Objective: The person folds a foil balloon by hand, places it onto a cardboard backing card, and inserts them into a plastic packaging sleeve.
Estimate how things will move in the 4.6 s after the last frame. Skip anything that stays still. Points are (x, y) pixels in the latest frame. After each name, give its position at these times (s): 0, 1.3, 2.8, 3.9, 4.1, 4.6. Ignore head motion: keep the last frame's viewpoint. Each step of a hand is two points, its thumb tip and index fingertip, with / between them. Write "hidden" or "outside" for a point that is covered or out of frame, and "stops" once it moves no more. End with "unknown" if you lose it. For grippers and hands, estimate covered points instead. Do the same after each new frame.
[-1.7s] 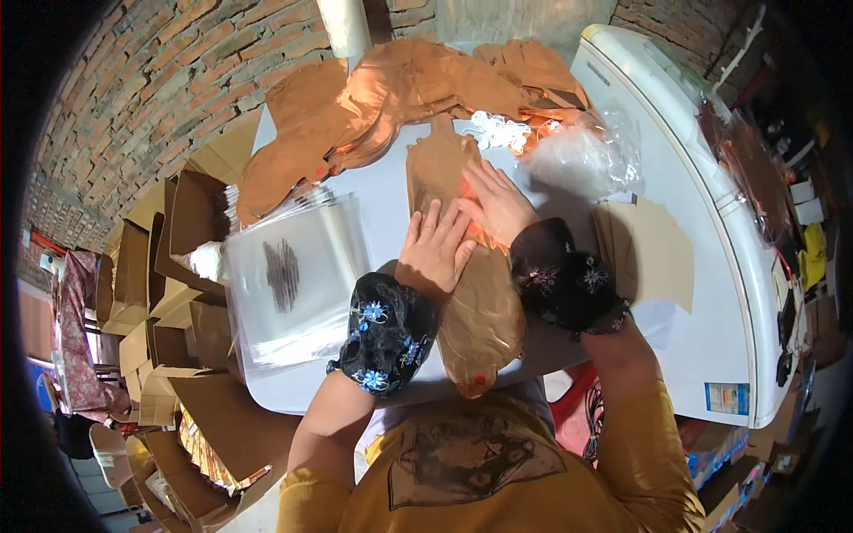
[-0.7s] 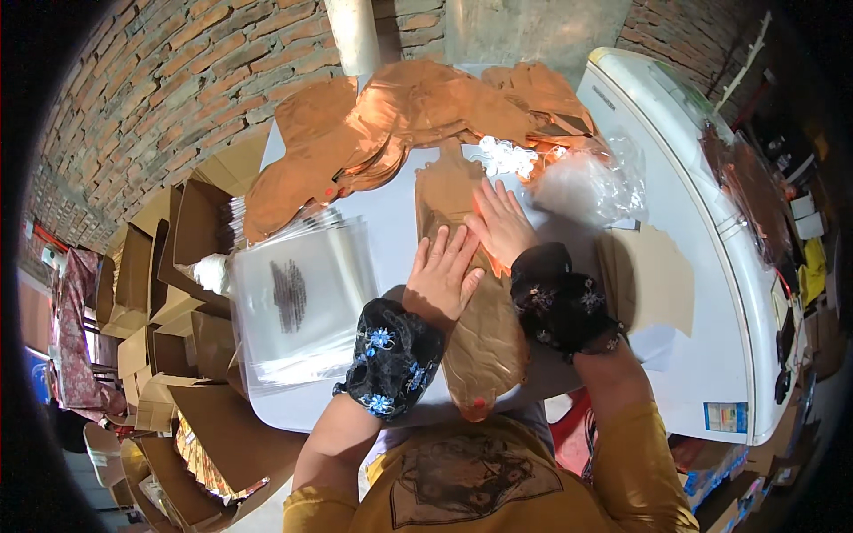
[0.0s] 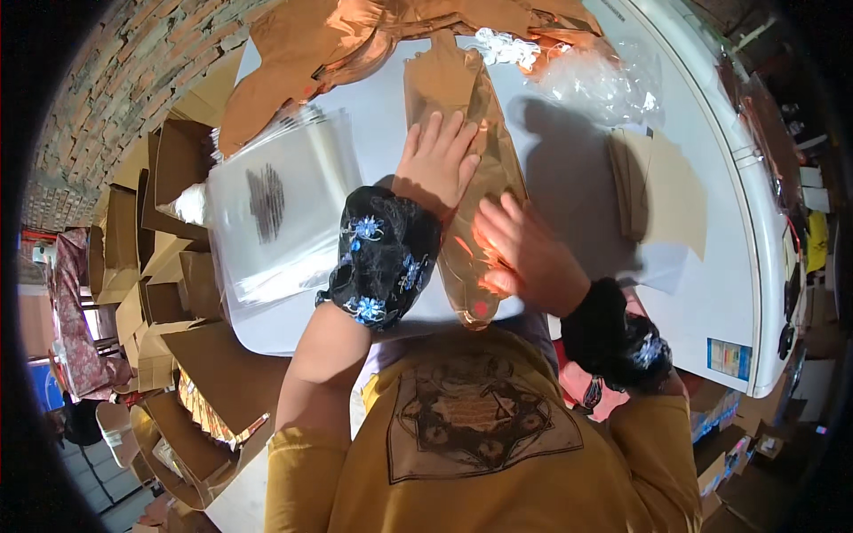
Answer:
left hand: (474, 160)/(472, 126) (428, 281)/(435, 245) (429, 269)/(432, 229) (449, 262)/(448, 218) stops
right hand: (489, 272)/(483, 213) (479, 298)/(472, 246) (472, 300)/(468, 246) (470, 302)/(466, 249) (473, 300)/(468, 244) (474, 192)/(490, 136)

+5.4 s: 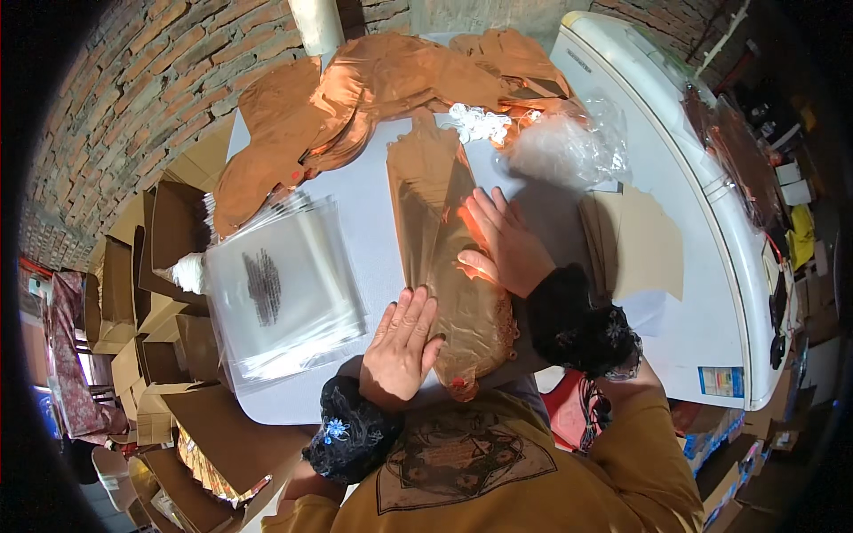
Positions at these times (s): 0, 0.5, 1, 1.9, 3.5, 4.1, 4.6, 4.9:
copper foil balloon: (446, 251) (449, 249) (455, 255) (447, 284) (466, 312) (461, 315) (466, 313) (470, 309)
tan cardboard backing card: (636, 243) (636, 243) (634, 243) (514, 185) (427, 229) stops
left hand: (435, 341)/(432, 299) (438, 342)/(434, 301) (433, 338)/(432, 298) (437, 335)/(434, 297) (437, 335)/(432, 297) (438, 373)/(437, 320) (444, 382)/(458, 339) (433, 350)/(447, 319)
right hand: (463, 256)/(474, 204) (446, 228)/(459, 178) (649, 253)/(683, 241) (564, 240)/(565, 214) (489, 243)/(460, 233) stops

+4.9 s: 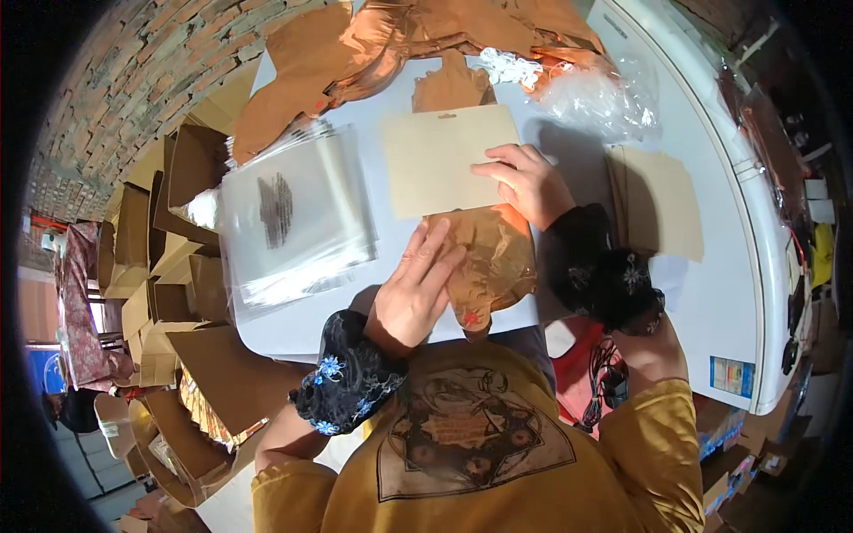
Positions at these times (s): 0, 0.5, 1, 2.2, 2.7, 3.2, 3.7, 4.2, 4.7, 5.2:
copper foil balloon: (485, 243) (490, 235) (468, 158) (461, 157) (461, 155) (459, 151) (456, 142) (460, 148) (461, 142) (464, 158)
tan cardboard backing card: (452, 161) (453, 157) (448, 157) (451, 156) (451, 156) (451, 156) (451, 156) (451, 156) (454, 152) (505, 59)
left hand: (442, 284)/(461, 251) (438, 237)/(450, 215) (422, 184)/(430, 192) (431, 185)/(413, 171) (426, 195)/(422, 166) (494, 242)/(480, 193) stops
right hand: (511, 183)/(482, 171) (509, 179)/(481, 167) (517, 168)/(504, 158) (501, 182)/(501, 127) (502, 182)/(499, 126) (501, 182)/(497, 125) (480, 226)/(476, 167) (517, 182)/(521, 152) (513, 145)/(515, 139) (575, 100)/(575, 98)

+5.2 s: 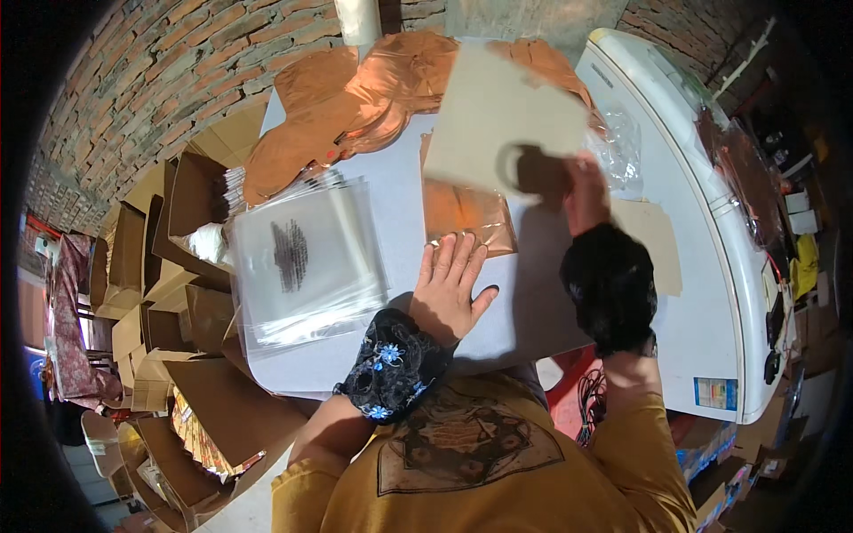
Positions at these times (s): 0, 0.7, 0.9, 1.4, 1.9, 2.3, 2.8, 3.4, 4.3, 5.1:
copper foil balloon: (467, 213) (457, 153) stops
tan cardboard backing card: (507, 123) (461, 228) stops
left hand: (494, 291)/(481, 248) (493, 292)/(476, 256) (492, 293)/(478, 255) (490, 293)/(474, 255) stops
right hand: (566, 158)/(566, 156) (465, 237)/(463, 212) (465, 236)/(461, 211) (465, 233)/(461, 210) (463, 236)/(461, 213) (465, 243)/(462, 219) (464, 243)/(462, 218) (490, 222)/(513, 182) (456, 244)/(458, 220) (461, 245)/(461, 222)

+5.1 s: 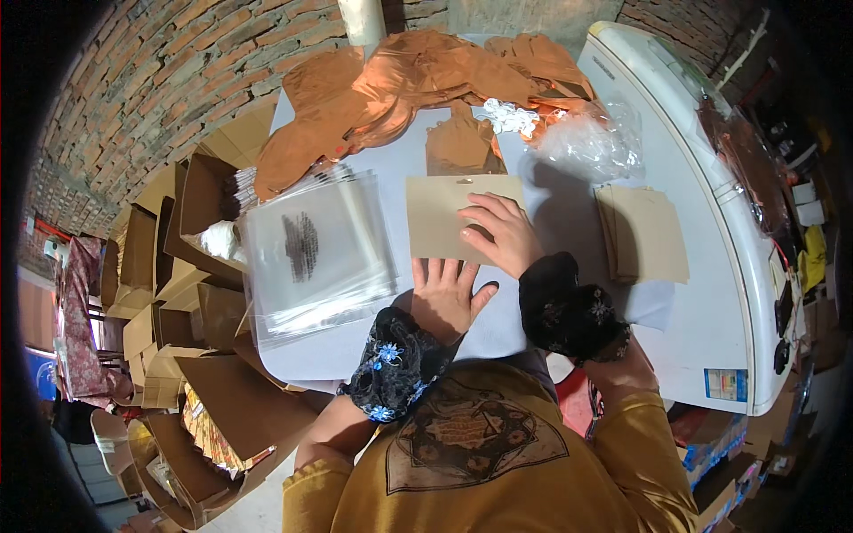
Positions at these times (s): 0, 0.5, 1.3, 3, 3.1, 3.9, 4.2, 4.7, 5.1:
copper foil balloon: (464, 148) (467, 147) (466, 144) (475, 206) (474, 206) (475, 203) (475, 205) (474, 208) (470, 209)
left hand: (492, 285)/(477, 247) (437, 258)/(427, 243) (439, 147)/(436, 149) (497, 208)/(498, 192) (499, 208)/(499, 191) (492, 212)/(493, 188) (487, 210)/(487, 183) (491, 206)/(494, 185) (442, 190)/(437, 164)
right hand: (469, 234)/(468, 213) (467, 240)/(461, 210) (464, 244)/(458, 211) (468, 235)/(464, 201) (468, 234)/(466, 200) (474, 239)/(474, 221) (486, 239)/(489, 227) (506, 199)/(500, 181) (506, 205)/(500, 182)

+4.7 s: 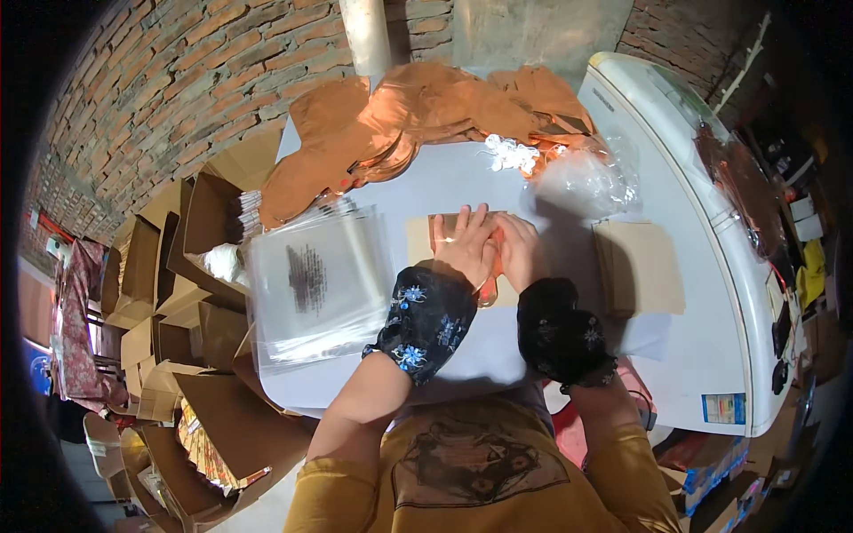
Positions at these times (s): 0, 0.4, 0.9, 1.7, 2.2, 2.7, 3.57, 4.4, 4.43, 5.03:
tan cardboard backing card: (465, 260) (465, 260) (465, 260) (465, 260) (465, 260) (465, 260) (495, 271) (621, 265) (621, 265) (629, 271)
left hand: (490, 242)/(493, 221) (443, 226)/(438, 200) (448, 242)/(448, 220) stops
right hand: (505, 235)/(500, 217) (505, 240)/(499, 218) (500, 229)/(499, 209) (466, 258)/(475, 219) (471, 247)/(485, 213) (486, 251)/(505, 213) (536, 278)/(546, 278) (658, 291)/(658, 292) (657, 291)/(657, 292) (521, 286)/(503, 253)

